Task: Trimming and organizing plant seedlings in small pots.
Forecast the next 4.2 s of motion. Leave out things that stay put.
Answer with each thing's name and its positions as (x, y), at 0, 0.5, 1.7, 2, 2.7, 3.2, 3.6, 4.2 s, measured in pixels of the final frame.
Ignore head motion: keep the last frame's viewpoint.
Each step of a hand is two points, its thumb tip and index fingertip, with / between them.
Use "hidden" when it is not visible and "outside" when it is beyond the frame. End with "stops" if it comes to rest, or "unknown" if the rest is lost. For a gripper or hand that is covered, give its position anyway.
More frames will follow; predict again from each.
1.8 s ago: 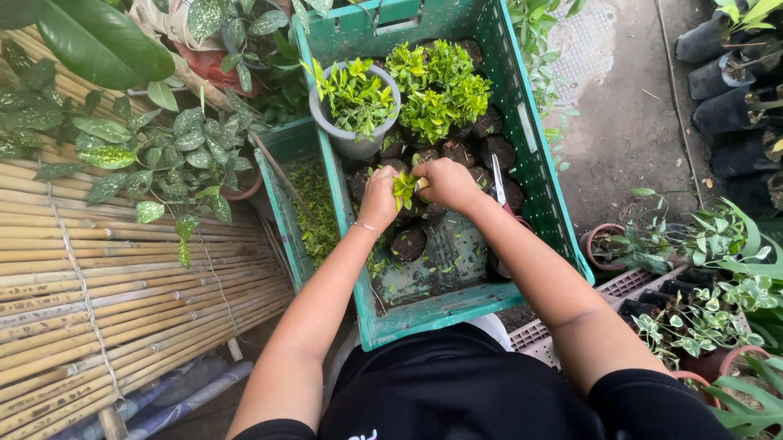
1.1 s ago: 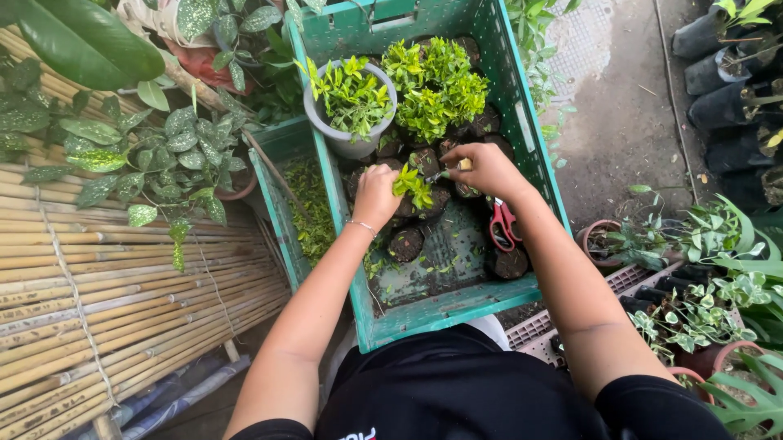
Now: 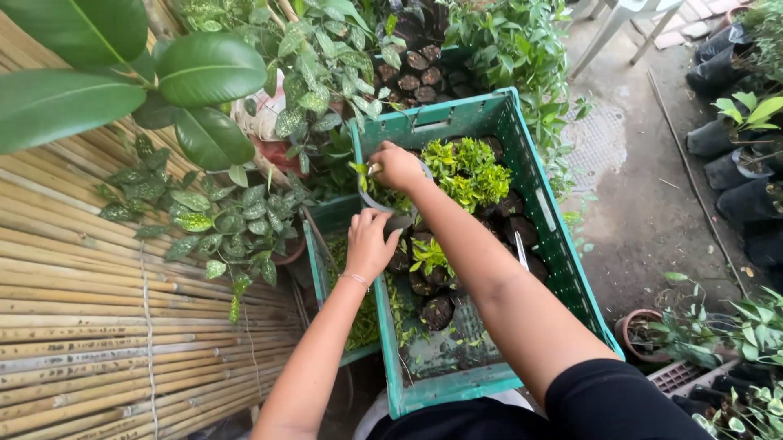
small wooden-handled knife: (373, 169) hidden (527, 249) (507, 261) (516, 231) (497, 238) (464, 250) (438, 212)
bunch of leafy cuttings: (384, 186) (403, 157) (482, 275) (479, 279) (437, 282) (447, 286) (415, 307) (350, 303)
left hand: (397, 234)/(390, 215) (393, 192)/(390, 185) (488, 250)/(494, 223) (469, 266)/(464, 254) (430, 259)/(430, 256) (449, 272)/(440, 262) (424, 276)/(419, 267) (355, 275)/(347, 278)
right hand: (376, 174)/(370, 166) (422, 144)/(421, 136) (494, 249)/(490, 244) (482, 257)/(483, 255) (492, 233)/(491, 230) (471, 235)/(468, 230) (432, 258)/(431, 254) (408, 213)/(410, 214)

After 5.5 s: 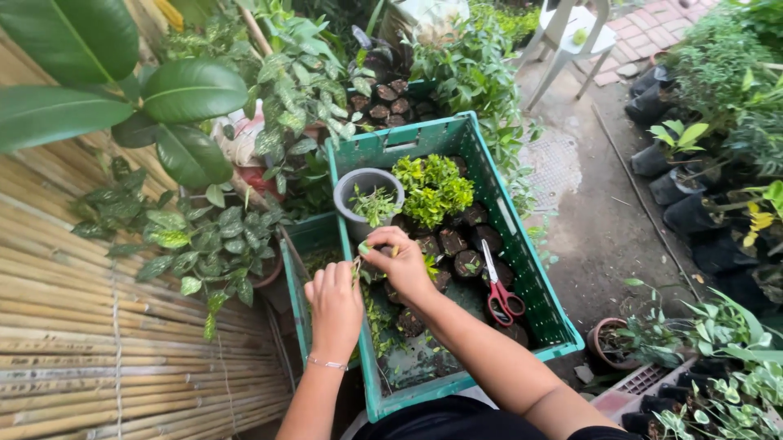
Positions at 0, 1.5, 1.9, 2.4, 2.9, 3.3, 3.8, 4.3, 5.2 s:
small wooden-handled knife: (394, 252) (442, 253) (423, 259) (371, 264) (350, 297) (345, 289) (339, 299) (337, 284) (342, 296)
bunch of leafy cuttings: (363, 287) (392, 311) (379, 316) (357, 331) (349, 342) (343, 346) (335, 343) stops
left hand: (357, 281)/(352, 269) (396, 290)/(393, 283) (358, 283)/(370, 283) (343, 292)/(341, 294) (333, 300)/(325, 306) (326, 306)/(319, 312) (323, 307)/(315, 314) (321, 313)/(314, 318) (316, 304)/(313, 311)
right hand: (365, 254)/(368, 246) (419, 251)/(415, 248) (397, 257)/(394, 257) (373, 273)/(358, 266) (352, 289)/(345, 300) (343, 278)/(339, 292) (337, 289)/(334, 305) (336, 275)/(332, 291) (339, 285)/(337, 300)

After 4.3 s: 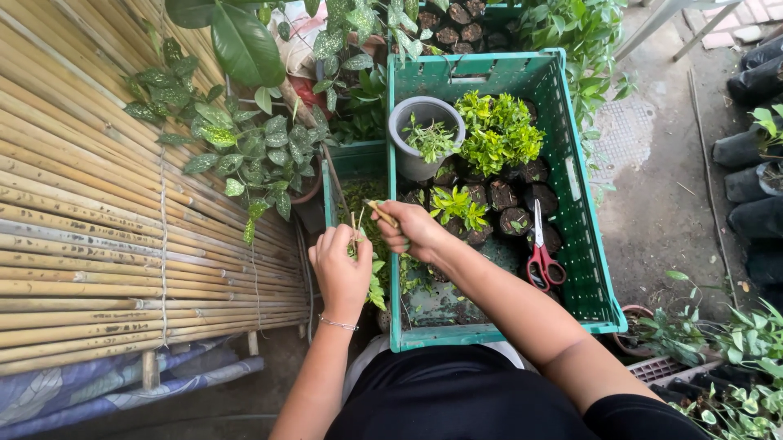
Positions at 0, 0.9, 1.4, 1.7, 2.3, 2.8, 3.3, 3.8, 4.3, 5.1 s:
small wooden-handled knife: (383, 214) (389, 226) (381, 222) (389, 206) (382, 231) (374, 223) (388, 239) (385, 237) (386, 212) hidden
bunch of leafy cuttings: (373, 269) (379, 268) (384, 270) (384, 274) (378, 273) (374, 277) (376, 285) (375, 289) (380, 282) (425, 294)
left hand: (365, 238)/(358, 242) (363, 229)/(358, 235) (366, 228)/(362, 233) (366, 229)/(363, 237) (365, 234)/(364, 242) (365, 238)/(363, 246) (370, 238)/(375, 239) (372, 244)/(372, 243) (373, 240)/(376, 239) (438, 257)/(438, 257)
right hand: (383, 204)/(377, 220) (388, 215)/(383, 229) (381, 212)/(377, 226) (390, 197)/(386, 212) (382, 223)/(380, 237) (376, 210)/(374, 225) (389, 228)/(388, 242) (387, 229)/(386, 243) (391, 213)/(393, 220) (487, 219)/(487, 216)

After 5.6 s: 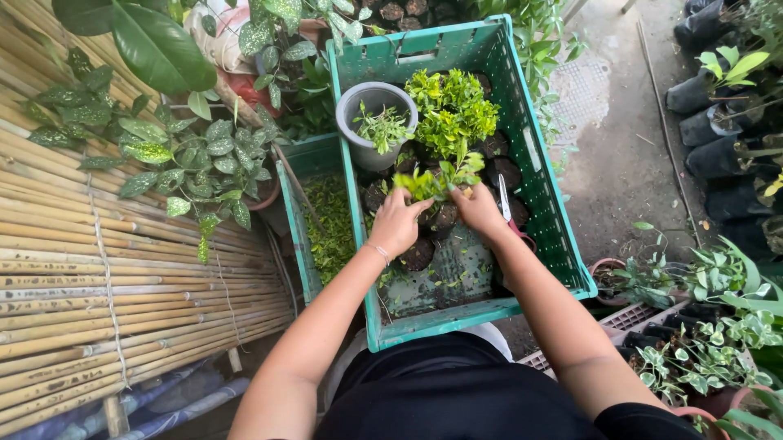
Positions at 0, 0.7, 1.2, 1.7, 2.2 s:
bunch of leafy cuttings: (384, 266) (392, 222) (396, 221) (397, 222) hidden
single leafy stem cutting: (462, 170) (445, 166) (446, 165) (442, 170) (439, 182)
left hand: (410, 220)/(431, 206) (420, 191)/(427, 184) (420, 191)/(428, 183) (420, 193)/(428, 182) (424, 200)/(424, 193)
right hand: (450, 189)/(450, 189) (440, 187)/(446, 174) (441, 183)/(450, 173) (441, 185)/(449, 173) (439, 195)/(441, 186)

